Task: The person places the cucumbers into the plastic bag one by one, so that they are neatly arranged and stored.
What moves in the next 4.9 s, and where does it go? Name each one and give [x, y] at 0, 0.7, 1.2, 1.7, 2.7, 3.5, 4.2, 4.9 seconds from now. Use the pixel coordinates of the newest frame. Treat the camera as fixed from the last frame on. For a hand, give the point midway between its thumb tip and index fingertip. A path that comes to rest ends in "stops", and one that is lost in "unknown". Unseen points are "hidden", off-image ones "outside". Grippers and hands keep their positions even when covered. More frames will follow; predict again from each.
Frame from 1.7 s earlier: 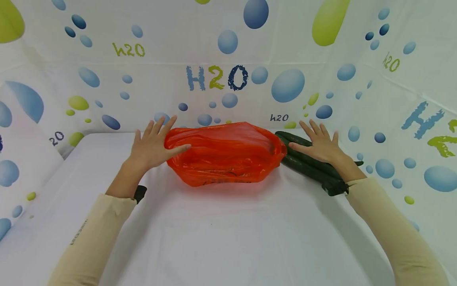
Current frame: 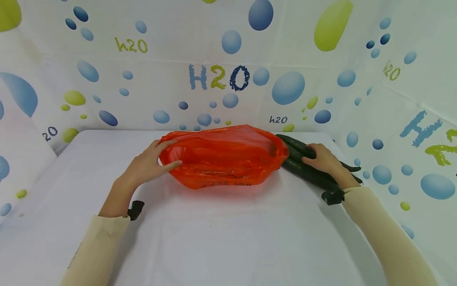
dark green cucumber: [317, 155] [316, 155] [316, 154] [316, 154] [314, 144] [308, 138] [293, 132] [268, 125]
right hand: [299, 152] [302, 151] [301, 150] [301, 149] [301, 138] [296, 133] [283, 127] [265, 124]

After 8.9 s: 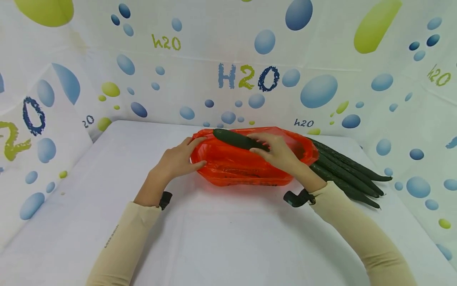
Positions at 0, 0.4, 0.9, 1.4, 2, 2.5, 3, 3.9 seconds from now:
dark green cucumber: [253, 145] [249, 154] [246, 165] [244, 172] stops
right hand: [243, 144] [239, 154] [232, 163] [229, 171] [230, 174] [229, 172] [232, 168] [246, 168]

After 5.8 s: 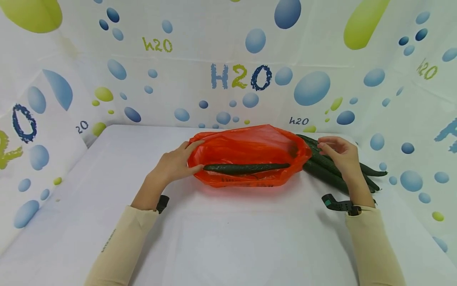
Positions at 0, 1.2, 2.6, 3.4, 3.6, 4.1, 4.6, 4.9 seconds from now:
dark green cucumber: [341, 164] [341, 164] [337, 159] [335, 154] [335, 153] [329, 146] [315, 144] [304, 142]
right hand: [313, 142] [315, 157] [316, 153] [318, 146] [319, 143] [314, 139] [303, 137] [293, 137]

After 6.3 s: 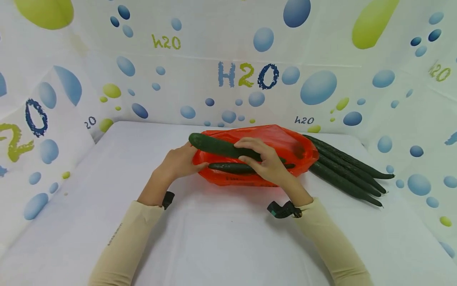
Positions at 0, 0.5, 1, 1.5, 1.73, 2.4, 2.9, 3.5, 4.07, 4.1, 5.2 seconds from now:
dark green cucumber: [244, 153] [250, 154] [254, 156] stops
right hand: [233, 154] [237, 153] [240, 156] [239, 158] [240, 158] [241, 161] [242, 164] [249, 169] [277, 160] [279, 159] [310, 153]

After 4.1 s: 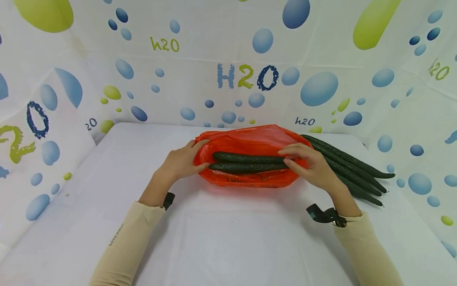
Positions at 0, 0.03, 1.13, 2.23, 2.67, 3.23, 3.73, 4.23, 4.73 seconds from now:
dark green cucumber: [343, 182] [343, 182] [343, 182] [343, 180] [343, 177] [342, 170] [342, 166] [339, 160] [334, 154]
right hand: [276, 160] [278, 159] [310, 154] [314, 167] [316, 166] [317, 160] [319, 157] [319, 150] [319, 145]

